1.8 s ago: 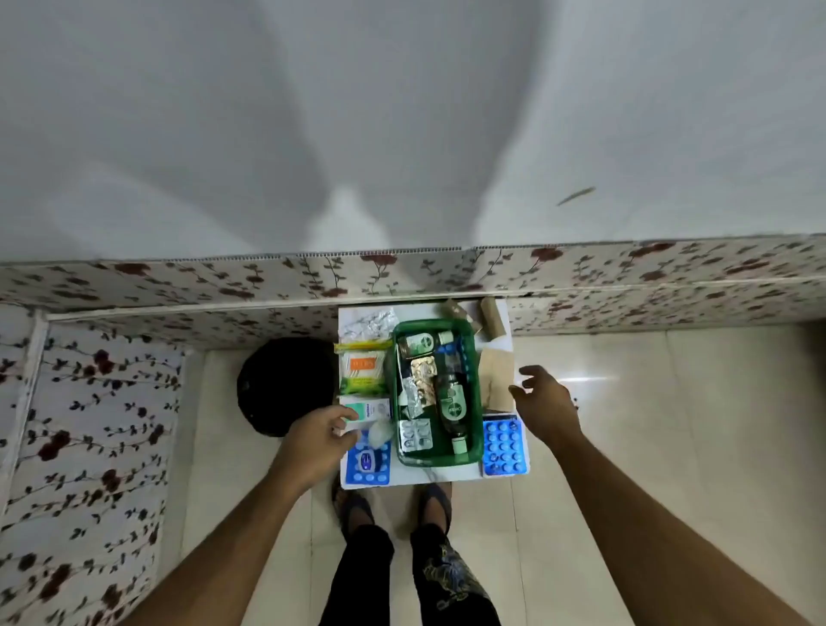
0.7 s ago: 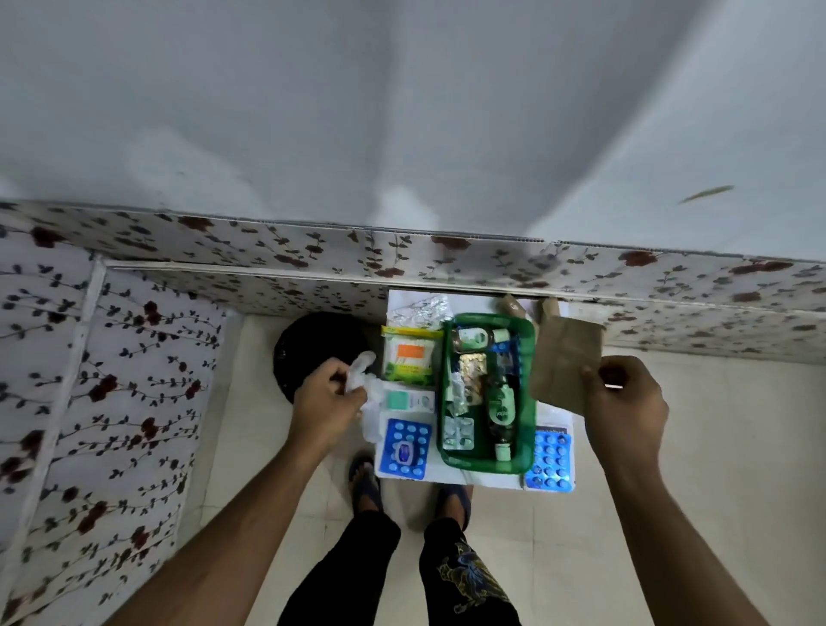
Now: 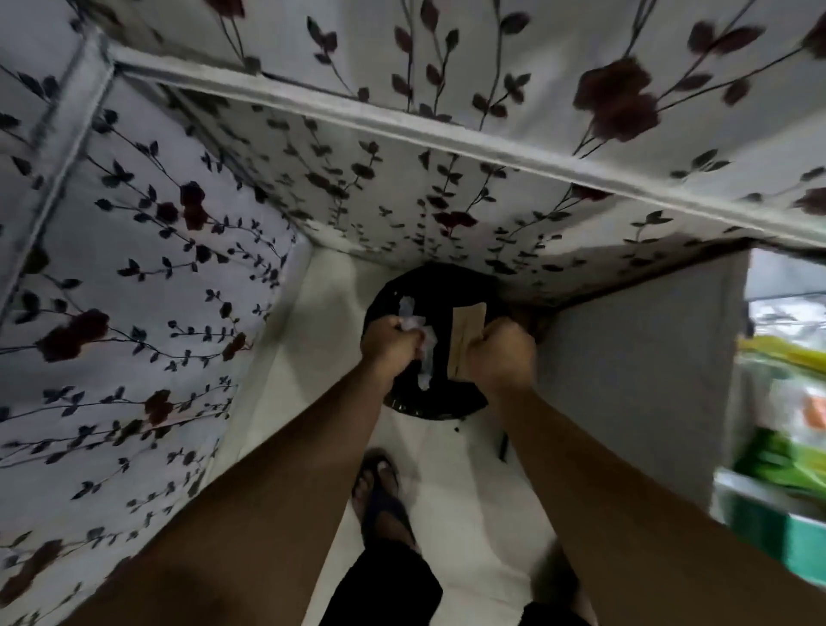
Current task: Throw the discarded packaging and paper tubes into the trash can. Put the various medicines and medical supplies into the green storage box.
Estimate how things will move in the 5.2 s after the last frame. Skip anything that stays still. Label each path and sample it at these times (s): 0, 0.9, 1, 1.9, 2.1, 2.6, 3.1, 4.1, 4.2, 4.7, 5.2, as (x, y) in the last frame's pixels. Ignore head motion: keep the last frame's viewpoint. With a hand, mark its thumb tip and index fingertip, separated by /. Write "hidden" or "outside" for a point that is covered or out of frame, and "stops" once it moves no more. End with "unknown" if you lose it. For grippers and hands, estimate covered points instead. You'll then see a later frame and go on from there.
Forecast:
white and green medicine carton: (772, 529) (772, 529) (772, 529) outside outside outside outside outside stops
left hand: (422, 334)/(416, 336) (717, 427)/(754, 433) outside outside outside outside outside outside outside outside outside
right hand: (477, 324)/(485, 351) outside outside outside outside outside outside outside outside outside outside

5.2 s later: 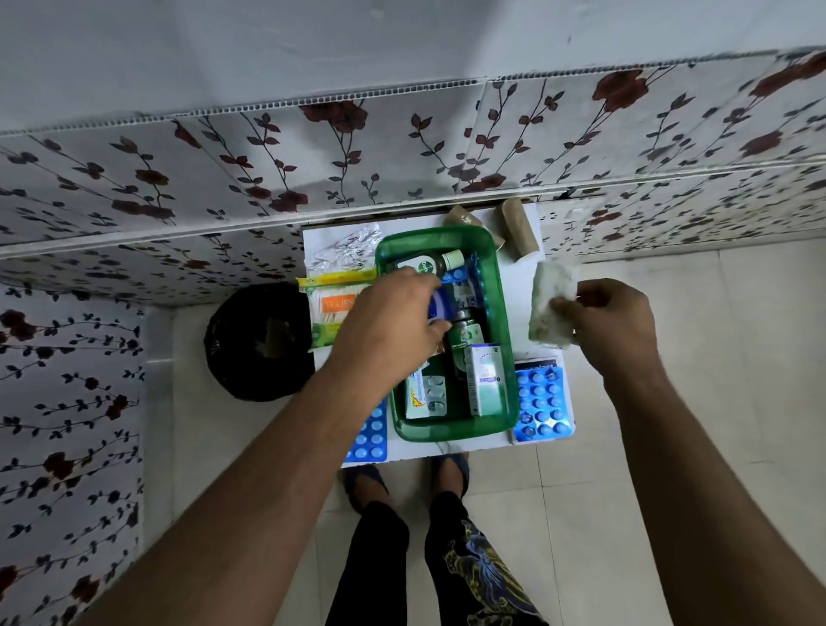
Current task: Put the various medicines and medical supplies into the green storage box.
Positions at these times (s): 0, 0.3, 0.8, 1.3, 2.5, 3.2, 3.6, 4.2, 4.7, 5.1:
small blue Vaseline jar: (439, 305) (467, 284) hidden hidden (458, 287) stops
white gauze roll: (552, 303) (555, 303) (417, 295) (403, 298) stops
blue pill blister pack: (369, 435) (369, 435) (369, 435) (369, 435) (330, 376) (453, 386) (439, 385) hidden hidden hidden
blue pill blister pack: (541, 403) (541, 403) (541, 403) (541, 403) (549, 388) (575, 357) (563, 321) (409, 388) (423, 357) (423, 357)
yellow-green cotton swab packet: (333, 307) (333, 307) (333, 307) (333, 307) (333, 307) (333, 307) (333, 307) (333, 307) (355, 306) (359, 315)
left hand: (448, 318)/(436, 281) (469, 301)/(464, 275) (346, 283)/(357, 277) (320, 343)/(330, 333) (322, 356)/(327, 340) (415, 366)/(433, 359) (422, 322)/(427, 306) (327, 339)/(339, 328) (358, 354)/(347, 278) (353, 357)/(344, 297)
right hand: (549, 301)/(562, 294) (555, 297)/(569, 287) (429, 295)/(434, 295) (433, 288)/(434, 275) (578, 366)/(579, 364) (606, 340)/(608, 337) (603, 304)/(612, 297) (452, 357)/(442, 354) (517, 227)/(527, 222) (514, 218)/(526, 240)

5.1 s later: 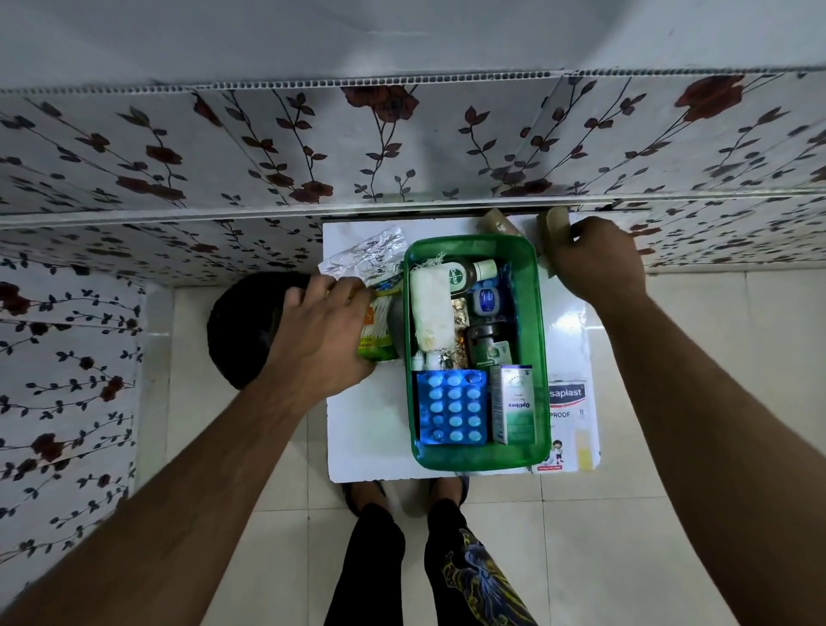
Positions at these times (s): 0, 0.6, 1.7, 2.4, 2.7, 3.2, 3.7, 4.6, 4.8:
yellow-green cotton swab packet: (378, 323) (503, 283) (481, 294) stops
brown bandage roll: (555, 236) (595, 304) (429, 395) (435, 414) stops
brown bandage roll with white marks: (501, 225) (501, 225) (501, 225) (501, 225) (508, 227) (535, 230) (601, 271) (539, 316) (498, 330)
silver foil medicine strip: (365, 256) (365, 256) (365, 256) (382, 254) (382, 253) (351, 262) (485, 342) (486, 397) (486, 409)
left hand: (368, 366)/(362, 300) (490, 330)/(477, 256) (422, 272)/(421, 228) (364, 267)/(365, 253) (379, 275)/(364, 234) (343, 262)/(335, 251) (481, 326)/(482, 274) (471, 370)/(461, 326) (415, 301)/(429, 286)
right hand: (555, 229)/(563, 253) (603, 285)/(593, 298) (429, 399)/(441, 364) (546, 278)/(545, 271) (523, 230)/(526, 228) (531, 220)/(540, 249) (606, 278)/(598, 273) (546, 313)/(542, 323) (492, 329)/(497, 340)

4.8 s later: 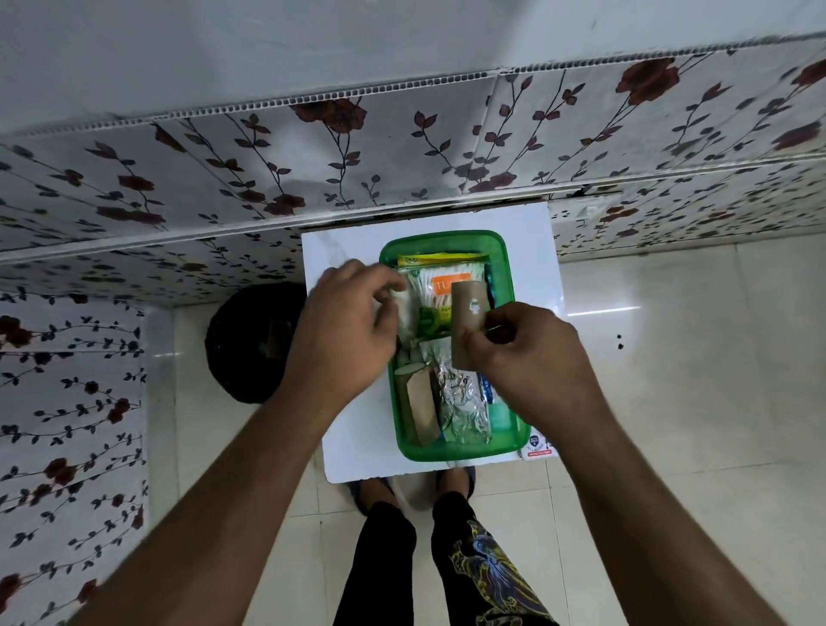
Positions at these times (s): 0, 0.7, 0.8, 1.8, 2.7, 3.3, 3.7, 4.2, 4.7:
brown bandage roll with white marks: (470, 323) (410, 317) stops
Hansaplast plaster packet: (537, 444) (537, 444) (537, 444) (591, 392) (494, 284) (493, 292) (463, 284) stops
Hansaplast plaster packet: hidden hidden hidden (525, 389) (557, 394) (621, 349) (470, 367) stops
green plastic storage box: (453, 345) (453, 345) (453, 345) (453, 345) (453, 345) (453, 345) (453, 345) (453, 345) (476, 333)
left hand: (388, 301)/(400, 286) (359, 289)/(378, 274) (383, 281)/(402, 268) (563, 297)/(582, 293) (455, 302)/(439, 224) (465, 290)/(447, 253) (370, 306)/(380, 280) (364, 338)/(381, 323) (397, 350)/(396, 361)
right hand: (461, 321)/(470, 332) (481, 293)/(486, 289) (556, 321)/(565, 314) (592, 394)/(595, 384) (542, 411)/(576, 380) (647, 359)/(641, 347) (500, 364)/(491, 342) (507, 358)/(525, 319) (544, 360)/(538, 378)

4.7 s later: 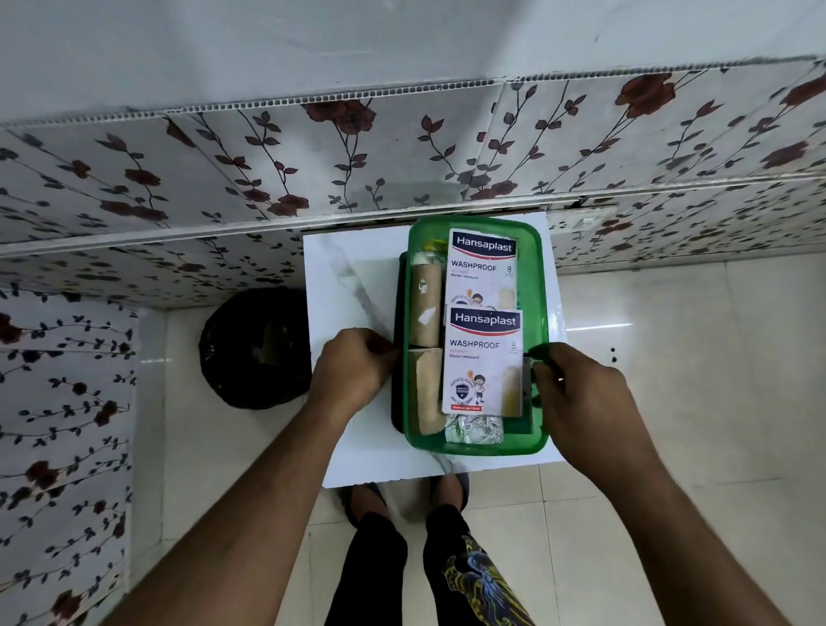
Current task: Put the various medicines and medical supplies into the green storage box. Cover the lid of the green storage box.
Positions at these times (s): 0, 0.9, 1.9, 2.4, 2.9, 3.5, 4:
green plastic storage box: (476, 336) (446, 341) stops
green lid with yellow label: (399, 342) (428, 318) (442, 343) (442, 338) (441, 339) (451, 342) (448, 343)
left hand: (396, 352)/(395, 364) (498, 328)/(472, 299) (407, 281)/(376, 250) (393, 223)/(412, 228) (389, 211)/(405, 232) (391, 282)/(380, 278) (414, 437)/(403, 385)
right hand: (543, 364)/(537, 382) (531, 360)/(505, 363) (497, 332)/(485, 299) (501, 223)/(472, 250) (499, 224)/(474, 248) (495, 279)/(492, 271) (487, 421)/(495, 352)

